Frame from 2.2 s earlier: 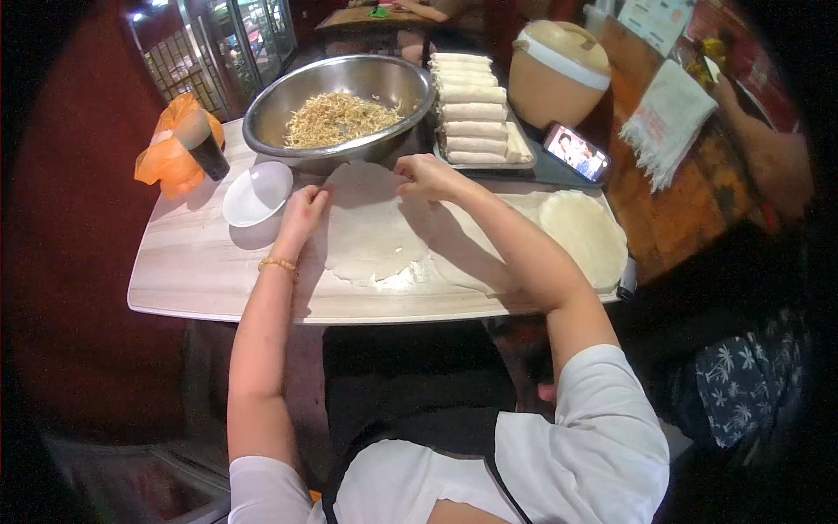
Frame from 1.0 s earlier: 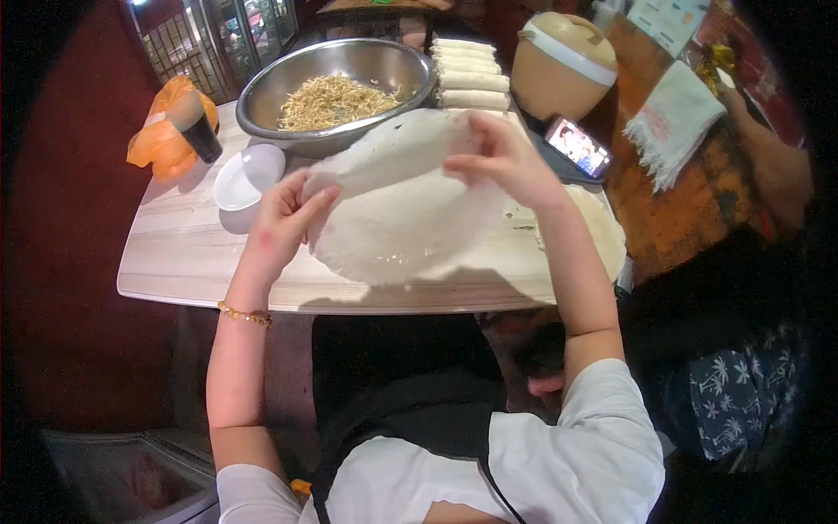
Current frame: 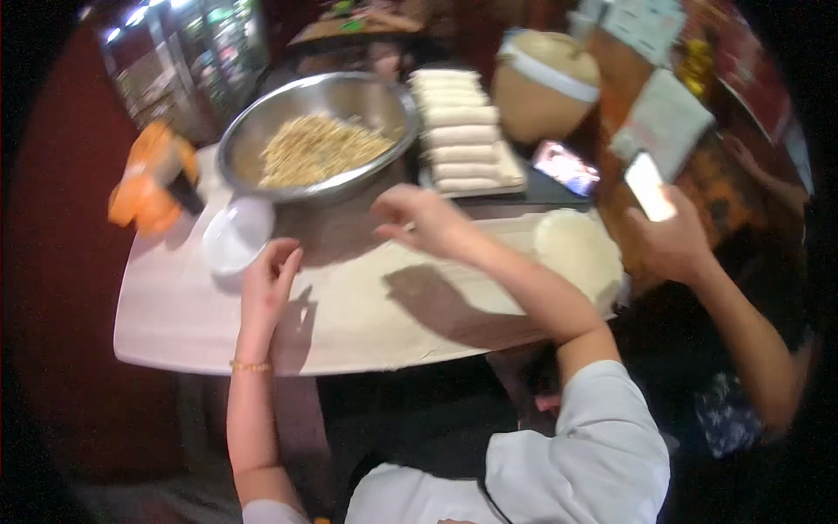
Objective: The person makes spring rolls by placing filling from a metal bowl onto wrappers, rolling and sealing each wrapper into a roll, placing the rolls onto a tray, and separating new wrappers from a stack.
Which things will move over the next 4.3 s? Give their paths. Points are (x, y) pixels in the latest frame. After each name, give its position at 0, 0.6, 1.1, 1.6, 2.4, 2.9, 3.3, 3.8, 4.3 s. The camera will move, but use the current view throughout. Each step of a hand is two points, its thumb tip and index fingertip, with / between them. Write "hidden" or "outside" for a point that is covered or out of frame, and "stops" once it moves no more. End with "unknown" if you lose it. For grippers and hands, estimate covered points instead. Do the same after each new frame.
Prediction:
left hand: (301, 250)/(297, 244) (330, 226)/(328, 229) (332, 225)/(319, 236) (328, 223)/(309, 244) (323, 226)/(305, 243) (323, 228)/(307, 242) (323, 228)/(309, 244) (321, 231)/(313, 241) (317, 228)/(306, 243)
right hand: (382, 228)/(383, 208) (335, 146)/(337, 132) (345, 186)/(358, 179) (305, 194)/(301, 181) (342, 179)/(339, 179) (327, 184)/(326, 182) (333, 186)/(330, 183) (332, 185)/(329, 182) (324, 183)/(324, 182)

